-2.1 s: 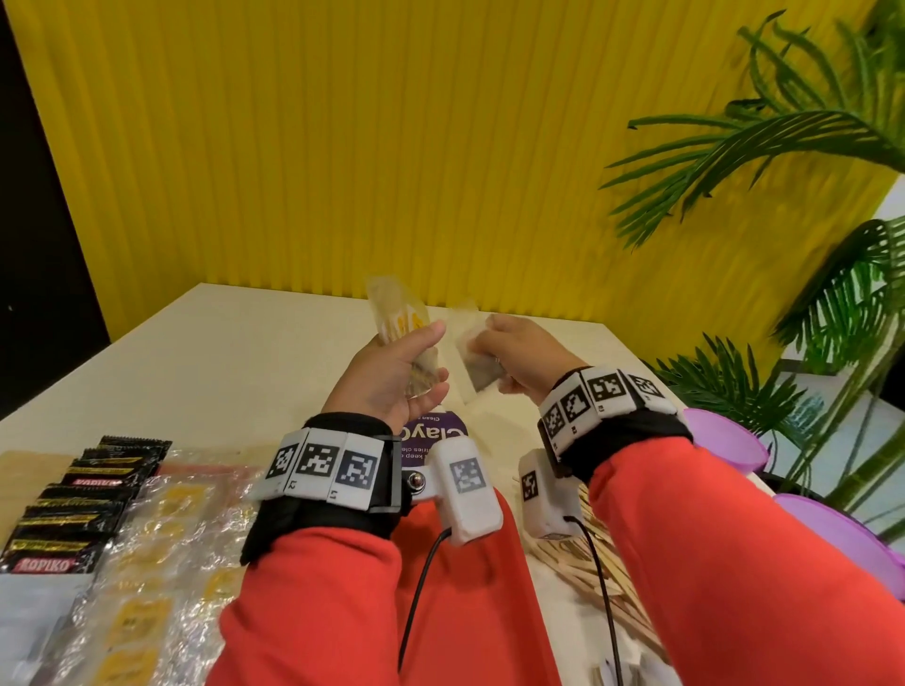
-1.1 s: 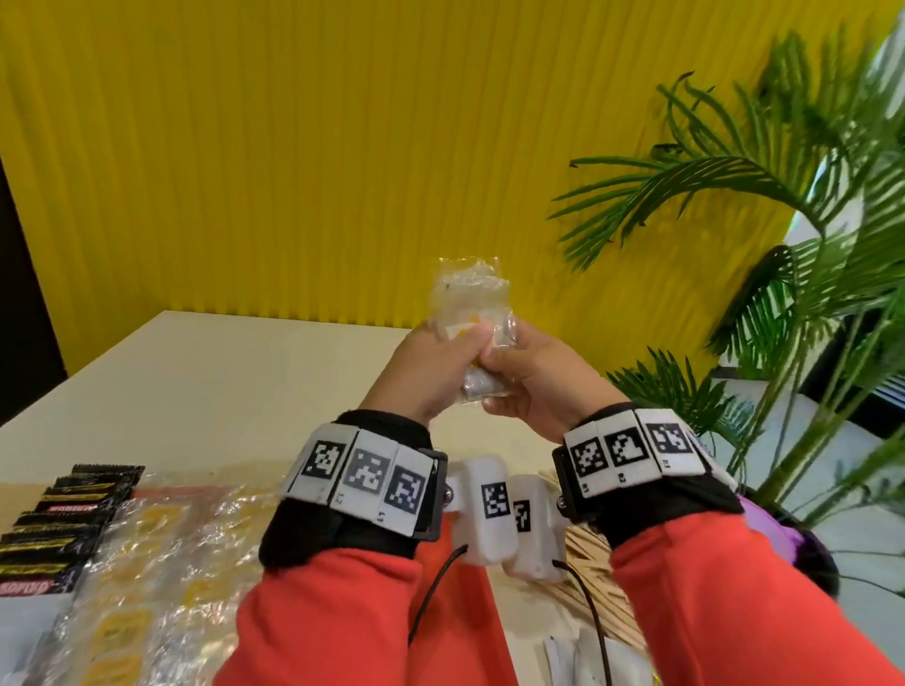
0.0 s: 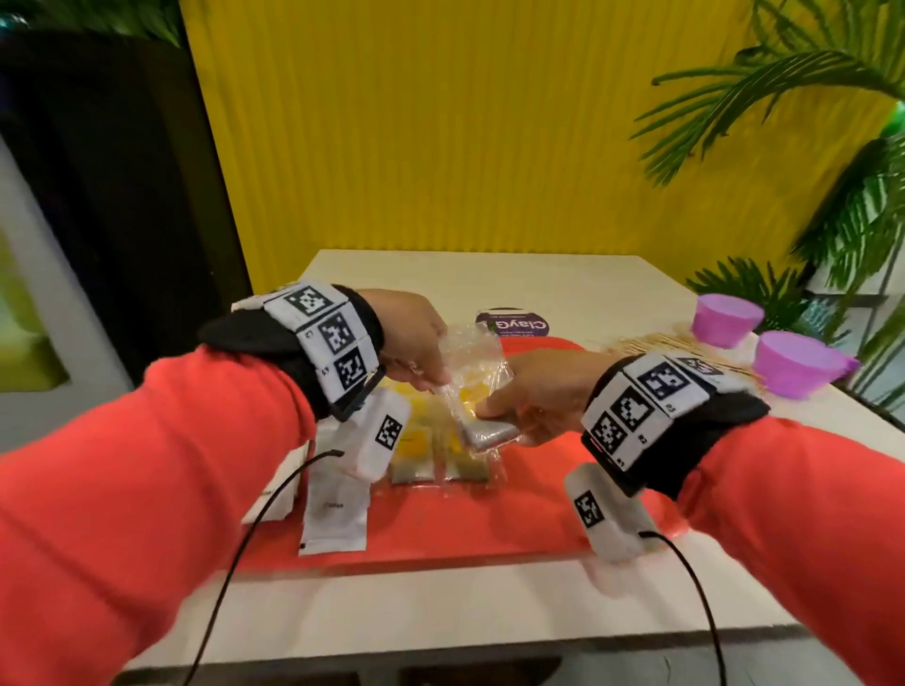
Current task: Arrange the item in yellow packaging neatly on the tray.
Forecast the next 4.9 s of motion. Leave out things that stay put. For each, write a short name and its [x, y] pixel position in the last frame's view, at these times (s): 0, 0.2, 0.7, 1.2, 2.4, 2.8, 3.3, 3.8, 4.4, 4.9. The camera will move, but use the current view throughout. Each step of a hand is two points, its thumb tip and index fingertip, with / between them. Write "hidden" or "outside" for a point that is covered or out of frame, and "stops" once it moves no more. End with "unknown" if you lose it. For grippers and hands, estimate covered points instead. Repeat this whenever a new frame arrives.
bunch of yellow-label tea bags: [477, 389] [466, 437] [484, 461] [505, 451] [522, 463] [509, 456] [524, 453] [516, 447] [500, 414] [489, 476]
yellow-label tea bag: hidden hidden [435, 473] [400, 474] [408, 489] [412, 500] [402, 505] stops
left hand: [451, 380]/[436, 366] [440, 419]/[417, 404] [410, 428]/[403, 423] [390, 432]/[400, 417] [415, 426]/[397, 396] [410, 510]/[429, 415] [455, 492]/[453, 416] [448, 476]/[449, 424] [477, 411]/[482, 348] [430, 421]/[407, 426]
right hand: [480, 417]/[498, 413] [476, 458]/[495, 449] [487, 467]/[511, 463] [504, 456]/[523, 451] [521, 471]/[540, 473] [514, 463]/[531, 464] [531, 465]/[543, 462] [515, 453]/[521, 455] [510, 436]/[509, 427] [488, 473]/[497, 460]

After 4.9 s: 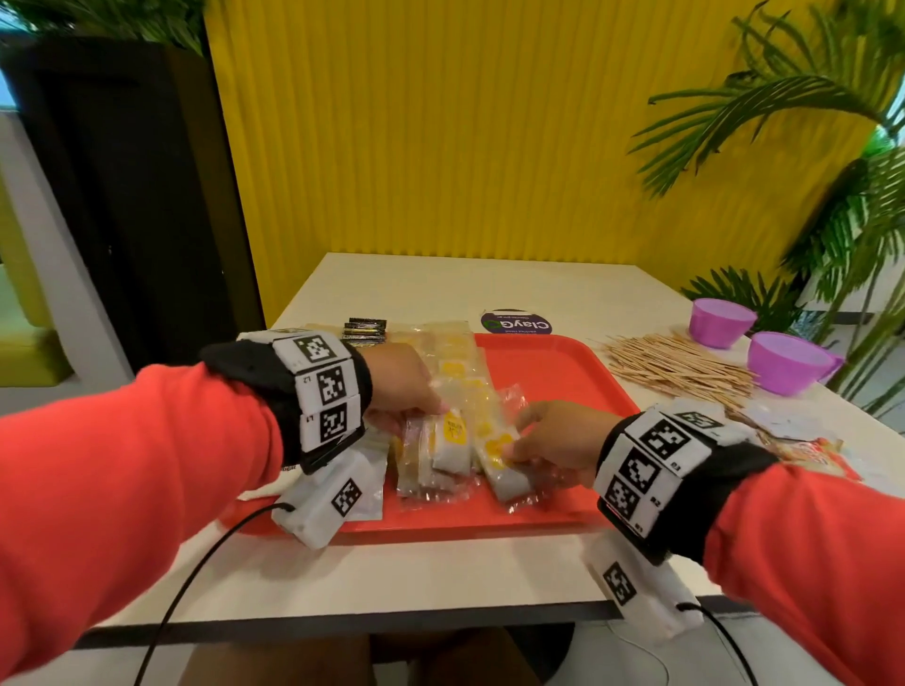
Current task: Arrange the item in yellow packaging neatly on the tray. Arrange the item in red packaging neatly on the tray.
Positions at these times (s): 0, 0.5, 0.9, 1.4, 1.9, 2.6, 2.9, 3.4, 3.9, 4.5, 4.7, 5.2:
bunch of yellow-label tea bags: [502, 455] [485, 461] [491, 466] hidden hidden hidden hidden hidden hidden hidden hidden hidden
yellow-label tea bag: [450, 438] [443, 402] [461, 430] [473, 436] [493, 466] stops
left hand: [445, 404]/[424, 406] [440, 368]/[413, 387] [461, 402]/[430, 399] [447, 424]/[420, 407] [426, 479]/[440, 385] [442, 506]/[428, 440] [460, 490]/[437, 425] [450, 316]/[421, 322] [434, 286]/[404, 310] [440, 282]/[410, 304] [468, 289]/[436, 298] [656, 356]/[645, 361]
right hand: [500, 454]/[509, 441] [500, 481]/[517, 473] [495, 429]/[490, 400] [480, 455]/[498, 458] [491, 493]/[515, 481] [487, 461]/[514, 456] [492, 437]/[502, 435] [501, 308]/[509, 354] [478, 298]/[493, 342] [465, 296]/[477, 334] [492, 313]/[487, 317] [705, 358]/[680, 342]

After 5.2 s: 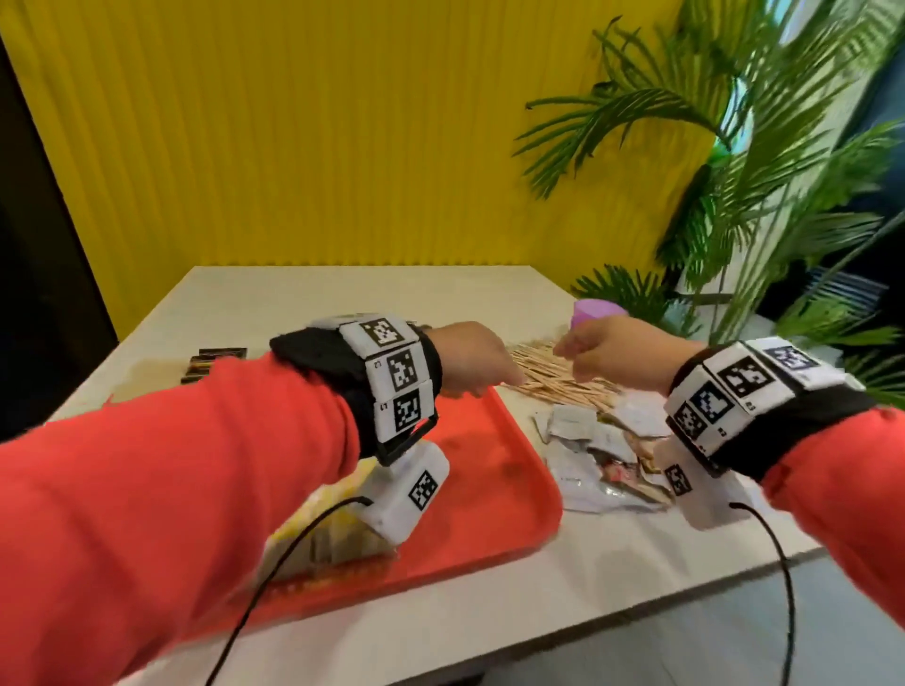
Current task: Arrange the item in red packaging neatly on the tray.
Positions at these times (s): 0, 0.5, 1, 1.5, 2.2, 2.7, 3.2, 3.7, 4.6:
red Coffee-mate sachets: hidden [665, 453] [641, 470] [662, 395] [582, 353] [567, 367] [571, 363] [578, 352] [552, 343]
red Coffee-mate sachet: [633, 484] [633, 484] [633, 484] [633, 484] [633, 484] [642, 520] [642, 375] [611, 382] hidden
left hand: [520, 373]/[512, 378] [642, 447]/[624, 427] [644, 438]/[645, 436] [648, 420]/[648, 410] [582, 368]/[591, 354] [566, 393]/[571, 374] [545, 383]/[582, 366] [560, 389]/[583, 356] [584, 356]/[576, 343]
right hand: [569, 369]/[548, 353] [672, 495]/[648, 413] [657, 472]/[643, 470] [670, 405]/[648, 408] [646, 487]/[634, 471] [626, 505]/[627, 478] [643, 369]/[633, 367] [606, 368]/[615, 359] [634, 424]/[634, 430]

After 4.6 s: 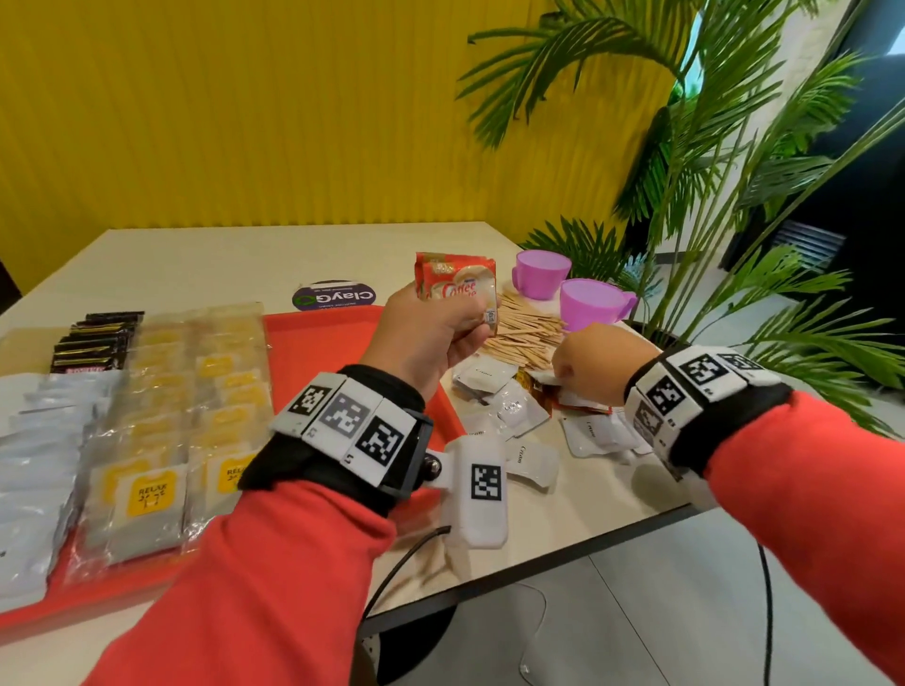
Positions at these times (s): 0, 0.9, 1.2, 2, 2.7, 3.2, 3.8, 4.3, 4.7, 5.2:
red Coffee-mate sachets: [455, 287] [437, 292] [429, 296] [436, 301] [438, 308] [449, 309] [419, 303] [423, 293] [391, 303] [409, 323]
red Coffee-mate sachet: [533, 386] [536, 385] [522, 379] [459, 336] hidden hidden hidden hidden hidden hidden
red Coffee-mate sachet: hidden hidden [564, 399] [564, 399] [545, 363] [530, 336] [482, 315] [496, 301] [486, 314] [506, 353]
white creamer packet: hidden hidden hidden [577, 372] [566, 417] [575, 375] [555, 432] [555, 432] [555, 432] hidden
white creamer packet: hidden hidden hidden hidden hidden hidden [565, 340] [581, 364] hidden hidden
left hand: [488, 299]/[484, 287] [467, 297]/[468, 294] [471, 296]/[460, 289] [481, 285]/[484, 295] [474, 287]/[479, 310] [497, 327]/[484, 310] [462, 317]/[448, 293] [465, 321]/[462, 279] [437, 295]/[447, 291] [469, 341]/[471, 343]
right hand: [558, 373]/[561, 380] [542, 377]/[541, 365] [516, 409]/[526, 379] [482, 328]/[475, 319] [554, 398]/[552, 386] [546, 317]/[556, 320] [569, 318]/[570, 326] [534, 265]/[517, 287] [501, 318]/[507, 296] [494, 378]/[493, 343]

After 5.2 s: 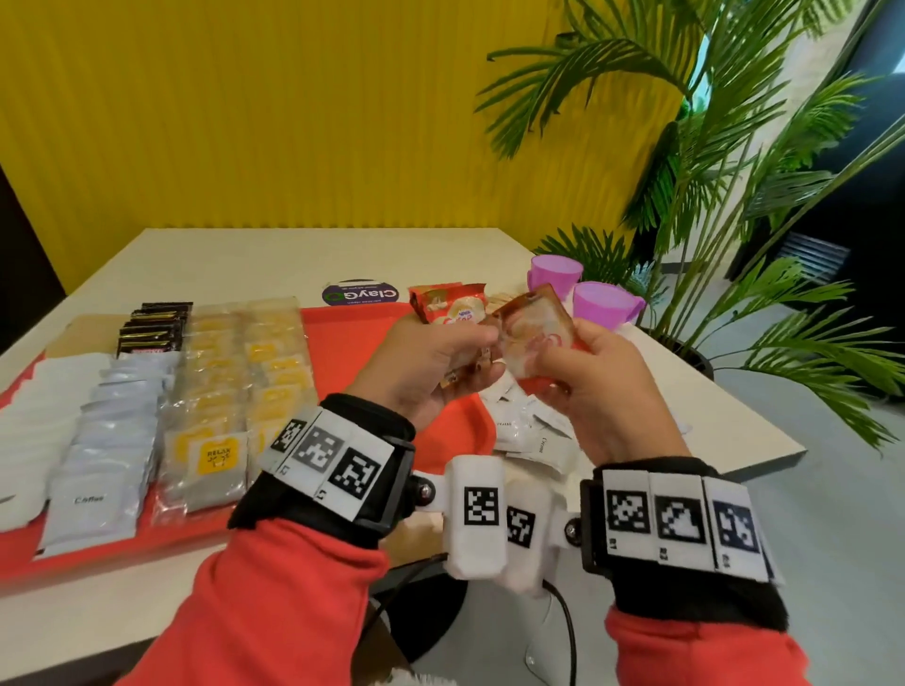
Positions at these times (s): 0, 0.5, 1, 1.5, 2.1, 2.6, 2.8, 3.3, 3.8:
red Coffee-mate sachets: [450, 311] [458, 364] [457, 352] [470, 369] [468, 378] [463, 380] [471, 376] [464, 373] [466, 359]
left hand: [501, 328]/[504, 329] [513, 387]/[513, 380] [475, 350]/[488, 353] [452, 322]/[481, 342] [454, 309]/[492, 336] [456, 313]/[496, 329] [466, 337]/[479, 346] [460, 333]/[479, 337] [455, 346]/[477, 336]
right hand: [521, 362]/[521, 330] [487, 392]/[473, 364] [462, 348]/[464, 351] [478, 367]/[478, 348] [467, 390]/[457, 369] [464, 391]/[451, 361] [477, 391]/[464, 362] [462, 395]/[452, 347] [472, 377]/[457, 344]

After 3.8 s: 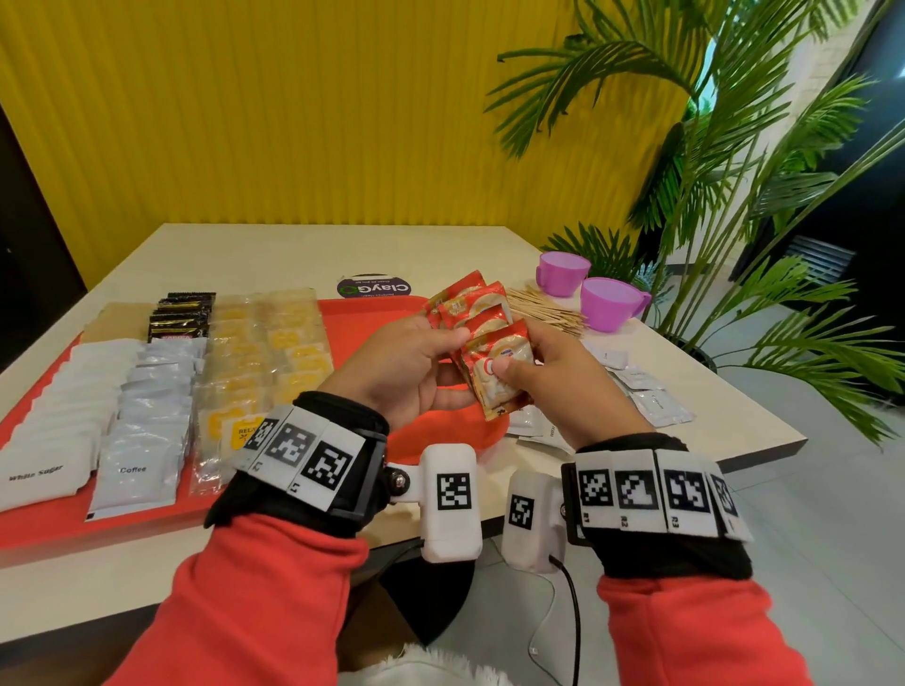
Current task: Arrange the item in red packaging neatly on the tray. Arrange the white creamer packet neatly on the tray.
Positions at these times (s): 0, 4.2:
red Coffee-mate sachets: [484, 344] [341, 310]
left hand: [473, 332]/[493, 323] [349, 281]/[336, 275]
right hand: [489, 361]/[476, 329] [391, 284]/[403, 286]

